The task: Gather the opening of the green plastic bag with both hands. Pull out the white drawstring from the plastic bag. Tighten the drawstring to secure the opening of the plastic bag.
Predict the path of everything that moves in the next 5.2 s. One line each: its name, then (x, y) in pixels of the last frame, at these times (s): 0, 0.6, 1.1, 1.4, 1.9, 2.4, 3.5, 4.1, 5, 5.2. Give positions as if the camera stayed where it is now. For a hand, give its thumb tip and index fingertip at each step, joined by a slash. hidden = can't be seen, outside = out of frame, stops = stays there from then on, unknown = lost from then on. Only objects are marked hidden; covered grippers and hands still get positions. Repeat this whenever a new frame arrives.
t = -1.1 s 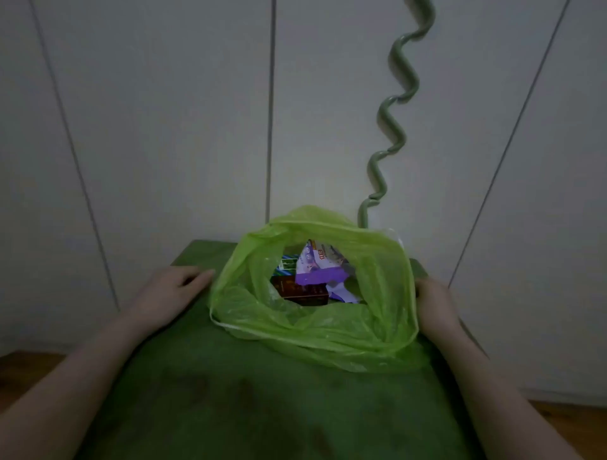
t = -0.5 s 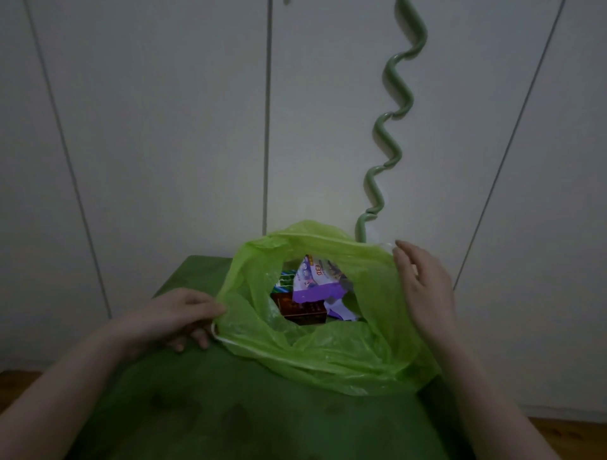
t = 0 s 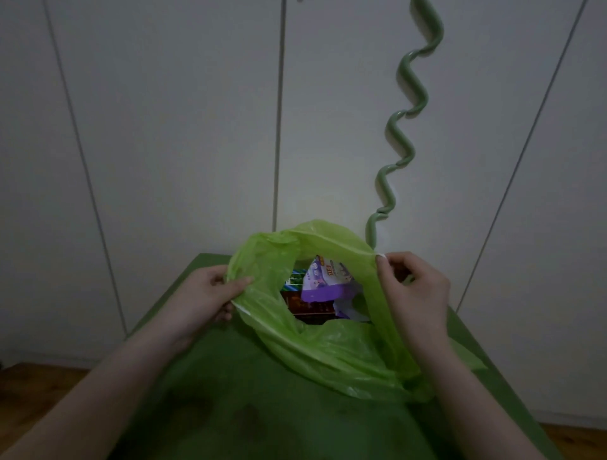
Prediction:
green plastic bag: (327, 311) (333, 314) (331, 315) (334, 316) (338, 320) (334, 323) (333, 322) (330, 318) (330, 312) (331, 312)
white drawstring: (380, 256) (313, 286) (313, 294) (317, 286) (324, 272) (326, 279) (343, 267) (335, 266) (344, 261) (356, 257)
left hand: (252, 278)/(254, 285) (301, 310)/(293, 267) (300, 303)/(289, 256) (326, 315)/(351, 265) (330, 293)/(346, 280) (338, 304)/(338, 297) (331, 312)/(331, 306) (324, 309)/(321, 301) (312, 307)/(312, 301) (312, 307)/(316, 304)
right hand: (380, 257)/(376, 261) (307, 286)/(309, 295) (306, 294)/(309, 307) (317, 295)/(319, 305) (322, 275)/(320, 277) (332, 264)/(331, 266) (376, 232)/(367, 228) (366, 223)/(352, 220) (374, 213)/(364, 218) (400, 207)/(384, 211)

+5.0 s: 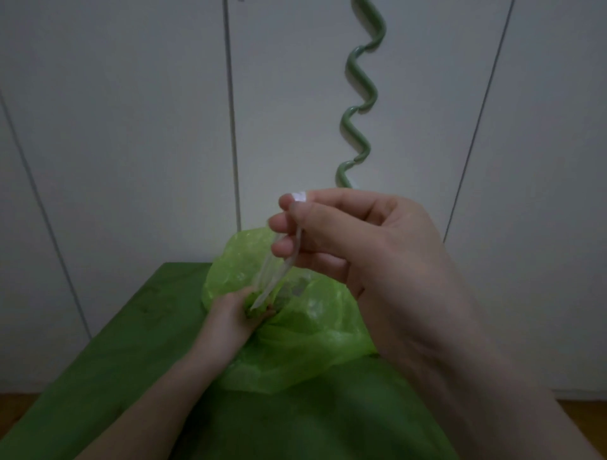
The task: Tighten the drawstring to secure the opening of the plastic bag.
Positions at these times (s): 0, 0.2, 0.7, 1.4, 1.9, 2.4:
green plastic bag: (286, 313) (285, 314) (280, 311) (258, 300) (245, 313) (245, 317)
white drawstring: (278, 262) (283, 257) (313, 245) (340, 245) (345, 294) (337, 316)
left hand: (274, 309)/(274, 303) (274, 309)/(276, 306) (264, 309)/(271, 311) (238, 308)/(245, 309) (203, 327)/(207, 308) (200, 335)/(200, 306)
right hand: (290, 211)/(280, 217) (302, 204)/(288, 209) (362, 172)/(354, 182) (416, 193)/(410, 196) (405, 290)/(405, 298) (391, 321)/(395, 328)

